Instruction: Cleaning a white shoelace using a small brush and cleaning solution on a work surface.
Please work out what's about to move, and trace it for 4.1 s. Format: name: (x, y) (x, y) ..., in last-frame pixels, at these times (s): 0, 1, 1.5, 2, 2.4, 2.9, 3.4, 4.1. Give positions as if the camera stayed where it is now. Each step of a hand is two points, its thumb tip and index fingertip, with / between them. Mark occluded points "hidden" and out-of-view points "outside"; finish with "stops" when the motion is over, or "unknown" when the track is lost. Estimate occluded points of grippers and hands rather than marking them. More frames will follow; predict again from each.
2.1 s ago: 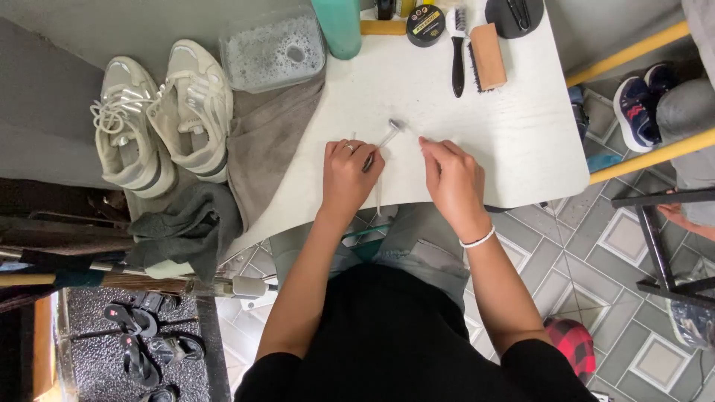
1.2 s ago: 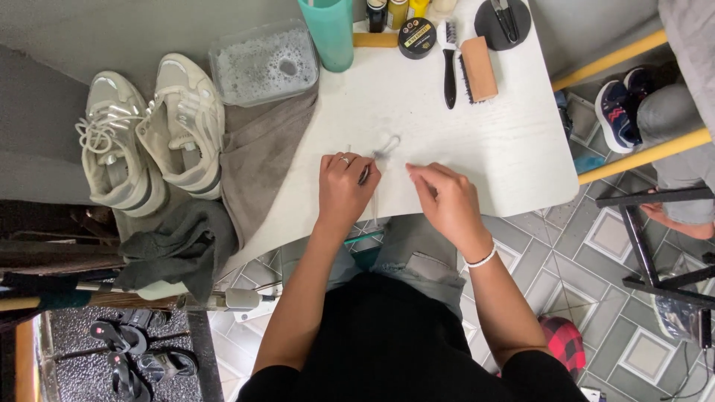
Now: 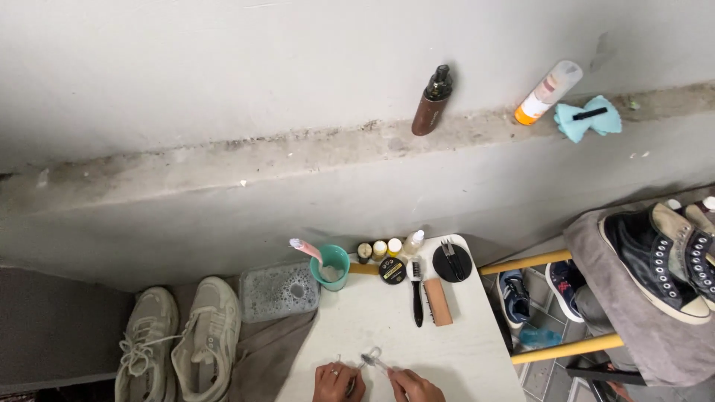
small clear-handled toothbrush: (384, 367) (396, 391) (391, 397) (397, 382) (391, 378) (386, 386) (399, 376) (390, 395)
white shoelace: (364, 364) (370, 380) (366, 383) stops
left hand: (358, 377)/(358, 375) (367, 383)/(366, 385) (363, 390)/(361, 395) (363, 391)/(363, 396) (364, 390)/(364, 393) (364, 387)/(365, 388) (362, 390)/(362, 398) (361, 390)/(361, 401)
right hand: (397, 384)/(393, 382) outside outside (409, 395)/(401, 395) (402, 389)/(393, 389) (399, 395)/(390, 397) (409, 386)/(403, 390) outside

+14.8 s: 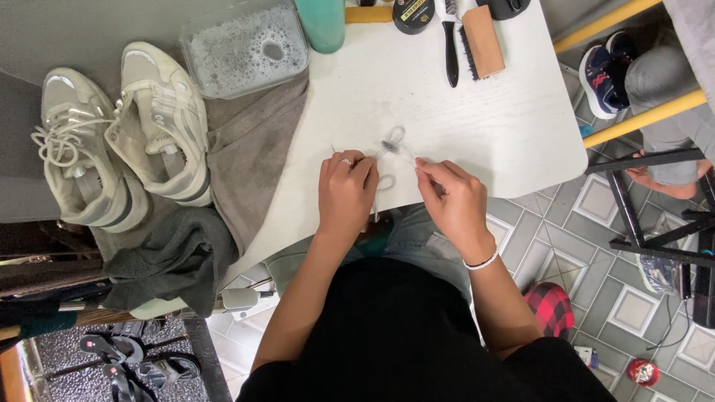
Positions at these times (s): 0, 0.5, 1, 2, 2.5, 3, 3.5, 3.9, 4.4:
small clear-handled toothbrush: (413, 159) (415, 159) (416, 159) (409, 164) (411, 167) (419, 158) (427, 149) stops
right hand: (421, 170)/(415, 169) (425, 168)/(416, 171) (424, 169)/(417, 171) (417, 171)/(411, 179) (419, 175)/(413, 179) (425, 167)/(422, 175) (437, 159)/(432, 167) stops

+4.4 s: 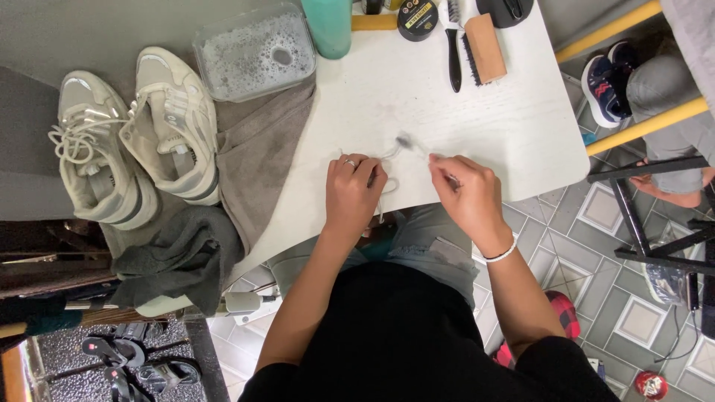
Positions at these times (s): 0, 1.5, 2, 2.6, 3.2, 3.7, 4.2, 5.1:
small clear-handled toothbrush: (427, 154) (414, 167) (425, 156) (423, 158) (422, 157) (424, 157) (417, 166) (422, 161)
right hand: (436, 164)/(430, 169) (426, 173)/(419, 178) (437, 165)/(428, 172) (434, 168)/(426, 174) (432, 169)/(425, 173) (432, 166)/(427, 173) (429, 173)/(423, 178) (431, 168)/(426, 171)

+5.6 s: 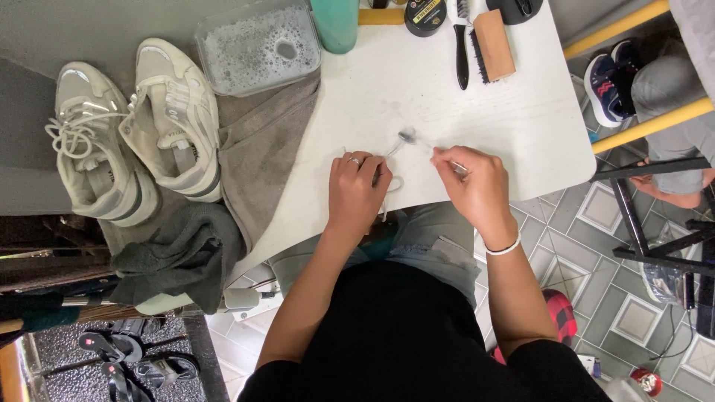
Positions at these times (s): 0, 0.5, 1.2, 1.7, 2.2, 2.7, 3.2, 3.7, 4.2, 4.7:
small clear-handled toothbrush: (431, 147) (429, 147) (417, 170) (424, 156) (420, 163) (428, 145) (421, 143) (421, 152) (416, 155) (416, 160)
right hand: (439, 159)/(434, 161) (436, 160)/(433, 159) (427, 175)/(423, 176) (432, 168)/(427, 173) (426, 172)/(423, 178) (437, 155)/(432, 167) (431, 152)/(428, 167) (430, 162)/(426, 173) (426, 165)/(423, 177) (421, 170)/(419, 181)

